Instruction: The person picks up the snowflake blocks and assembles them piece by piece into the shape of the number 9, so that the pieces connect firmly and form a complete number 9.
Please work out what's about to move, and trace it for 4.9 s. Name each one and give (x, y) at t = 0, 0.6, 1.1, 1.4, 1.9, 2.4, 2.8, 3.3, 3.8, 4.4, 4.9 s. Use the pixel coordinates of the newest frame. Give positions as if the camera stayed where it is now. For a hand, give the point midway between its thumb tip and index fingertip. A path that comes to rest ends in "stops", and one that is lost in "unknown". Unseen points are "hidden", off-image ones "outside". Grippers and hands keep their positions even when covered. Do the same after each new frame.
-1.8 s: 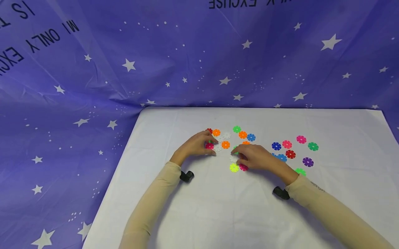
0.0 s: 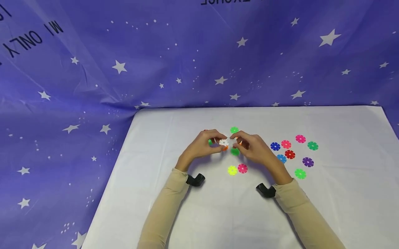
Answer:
white snowflake block: (223, 142) (225, 141) (227, 140) (225, 138) (225, 141) (224, 141) (218, 140) (213, 136) (213, 136) (214, 138) (216, 139)
white snowflake block: (232, 142) (233, 141) (234, 140) (233, 140) (232, 141) (231, 141) (224, 137) (221, 136) (222, 138) (224, 138) (227, 140)
pink snowflake block: (243, 168) (243, 168) (243, 168) (243, 168) (243, 168) (243, 168) (243, 168) (243, 167) (243, 144) (241, 139) (236, 140)
left hand: (224, 144) (225, 143) (226, 140) (224, 138) (225, 139) (225, 137) (218, 137) (219, 139) (220, 139) (222, 139) (225, 141)
right hand: (232, 143) (232, 142) (235, 140) (233, 141) (232, 143) (233, 144) (239, 168) (241, 168) (237, 146) (237, 139) (234, 139)

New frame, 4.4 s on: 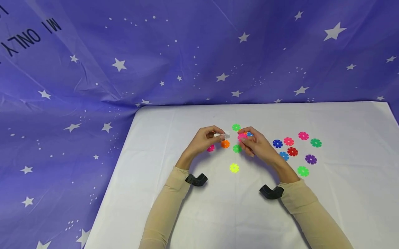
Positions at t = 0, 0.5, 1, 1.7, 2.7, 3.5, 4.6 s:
white snowflake block: (225, 136) (228, 138) (229, 138) (217, 134) (216, 137) (219, 138) (221, 138)
pink snowflake block: (243, 137) (237, 137) (236, 139) (224, 133) (224, 135) (228, 138) (229, 139)
neon yellow snowflake block: (234, 167) (234, 167) (234, 167) (234, 167) (236, 145) (237, 138) (238, 139)
right hand: (239, 137) (236, 137) (234, 138) (233, 157) (238, 146) (240, 139) (239, 140)

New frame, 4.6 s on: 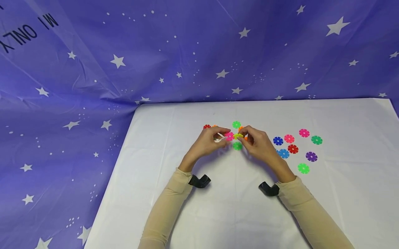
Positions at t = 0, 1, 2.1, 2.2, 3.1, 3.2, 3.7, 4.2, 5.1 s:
pink snowflake block: (229, 136) (223, 134) (219, 134) (219, 134) (222, 133) (221, 134) (221, 134) (217, 135) (218, 135)
neon yellow snowflake block: (238, 136) (232, 135) (227, 133) (228, 134) (230, 135) (230, 135) (229, 136) (225, 134) (225, 135)
light green snowflake block: (237, 146) (237, 146) (238, 138) (238, 137) (238, 135) (238, 136) (236, 137) (232, 134) (232, 135)
right hand: (239, 137) (237, 139) (238, 136) (238, 136) (237, 136) (237, 136) (235, 136) (246, 134) (244, 140)

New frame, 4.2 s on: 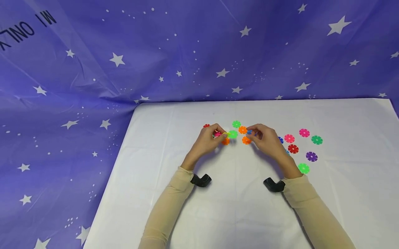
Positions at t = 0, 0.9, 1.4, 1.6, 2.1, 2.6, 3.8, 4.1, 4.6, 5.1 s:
pink snowflake block: (218, 134) (218, 135) (219, 137) (219, 138) (219, 138) (220, 138) (223, 145) (223, 145) (219, 145) (218, 146)
light green snowflake block: (233, 134) (232, 135) (232, 133) (232, 133) (233, 134) (232, 134) (230, 133) (230, 133) (222, 130) (222, 131)
orange snowflake block: (246, 140) (243, 139) (240, 136) (241, 134) (241, 134) (241, 134) (238, 133) (237, 134) (229, 127) (230, 130)

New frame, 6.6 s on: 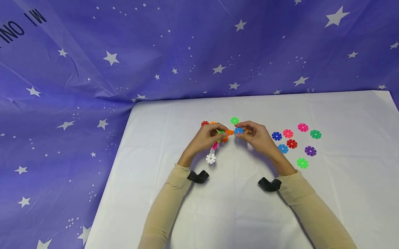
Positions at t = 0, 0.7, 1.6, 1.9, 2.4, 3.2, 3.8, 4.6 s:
white snowflake block: (211, 158) (211, 158) (220, 158) (221, 159) (219, 159) (216, 163) (220, 167) (220, 164)
white snowflake block: (212, 151) (213, 151) (220, 152) (220, 152) (218, 152) (213, 157) stops
pink snowflake block: (215, 146) (216, 146) (220, 147) (220, 147) (217, 146) (210, 151) stops
light green snowflake block: (221, 133) (220, 134) (225, 133) (225, 133) (220, 132) (211, 134) stops
orange snowflake block: (229, 132) (230, 132) (232, 130) (231, 130) (227, 129) (217, 134) stops
light blue snowflake block: (239, 131) (238, 131) (240, 127) (239, 128) (233, 127) (223, 131) stops
orange snowflake block: (240, 126) (240, 126) (240, 126) (240, 126) (240, 126) (241, 126) (237, 135) (232, 133)

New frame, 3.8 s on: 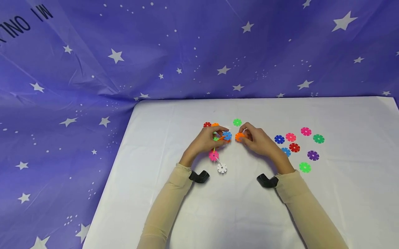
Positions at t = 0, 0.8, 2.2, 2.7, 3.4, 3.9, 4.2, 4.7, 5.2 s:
white snowflake block: (222, 168) (222, 166) (221, 168) (230, 169) (230, 168) (231, 169) (229, 171) (222, 170) (222, 170)
light green snowflake block: (215, 138) (214, 136) (213, 141) (214, 147) stops
orange snowflake block: (239, 137) (235, 134) (231, 134) stops
light green snowflake block: (238, 122) (238, 122) (238, 122) (238, 122) (240, 127) (238, 131) (237, 132) stops
right hand: (240, 136) (236, 135) (241, 130) (238, 123) (239, 128) (239, 131) (238, 132) (238, 131) (235, 132)

